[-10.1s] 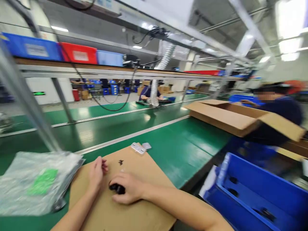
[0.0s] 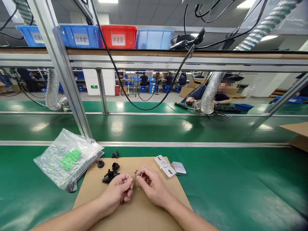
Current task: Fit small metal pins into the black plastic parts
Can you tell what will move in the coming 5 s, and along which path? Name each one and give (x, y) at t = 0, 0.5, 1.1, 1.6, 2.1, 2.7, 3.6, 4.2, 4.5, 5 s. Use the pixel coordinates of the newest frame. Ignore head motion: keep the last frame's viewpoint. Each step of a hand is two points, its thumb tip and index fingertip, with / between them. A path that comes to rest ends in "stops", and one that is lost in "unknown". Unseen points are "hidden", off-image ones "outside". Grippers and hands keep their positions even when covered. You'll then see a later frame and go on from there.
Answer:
black plastic housing: (112, 175) (112, 175) (112, 175) (112, 175) (119, 175) (126, 174) (128, 178) (131, 180) (132, 181) (131, 182)
small metal pin: (136, 176) (133, 181) (132, 183) (135, 181) (137, 177) (137, 175) (136, 177) (135, 180) stops
left hand: (135, 179)/(130, 185) (134, 179)/(131, 187) (134, 179)/(129, 186) (134, 183)/(132, 190) (117, 169)/(121, 159) (122, 179)/(131, 175) (130, 187)/(129, 173) (131, 186)/(133, 173) stops
right hand: (138, 176)/(138, 179) (135, 181)/(134, 183) (136, 187)/(131, 188) (138, 181)/(137, 184) (138, 178)/(138, 181) (139, 176)/(138, 178) (138, 178)/(137, 176) (139, 184)/(136, 185) stops

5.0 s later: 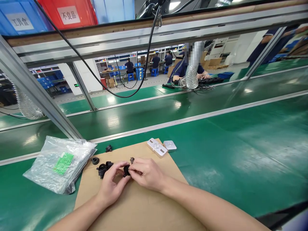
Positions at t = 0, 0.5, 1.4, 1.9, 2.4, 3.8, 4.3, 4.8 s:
black plastic housing: (127, 171) (126, 169) (125, 167) (126, 169) (127, 171) (136, 197) stops
left hand: (127, 176)/(126, 164) (126, 173)/(125, 163) (125, 169)/(127, 163) (125, 172)/(128, 166) (126, 174)/(130, 170) (127, 180)/(135, 174) unknown
right hand: (132, 170)/(131, 174) (130, 168)/(129, 167) (131, 170)/(133, 171) (132, 172)/(134, 174) (132, 173)/(136, 175) (136, 164)/(130, 161) unknown

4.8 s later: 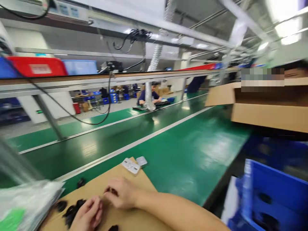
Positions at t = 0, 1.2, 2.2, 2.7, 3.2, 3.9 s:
right hand: (105, 196)/(106, 194) (103, 196)/(99, 200) (102, 198)/(99, 203) (102, 201)/(99, 203) (103, 200)/(99, 205) (103, 197)/(100, 200)

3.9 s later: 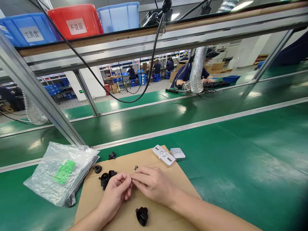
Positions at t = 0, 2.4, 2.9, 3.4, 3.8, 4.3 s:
black plastic housing: (112, 175) hidden hidden (127, 176) (128, 174) (132, 176)

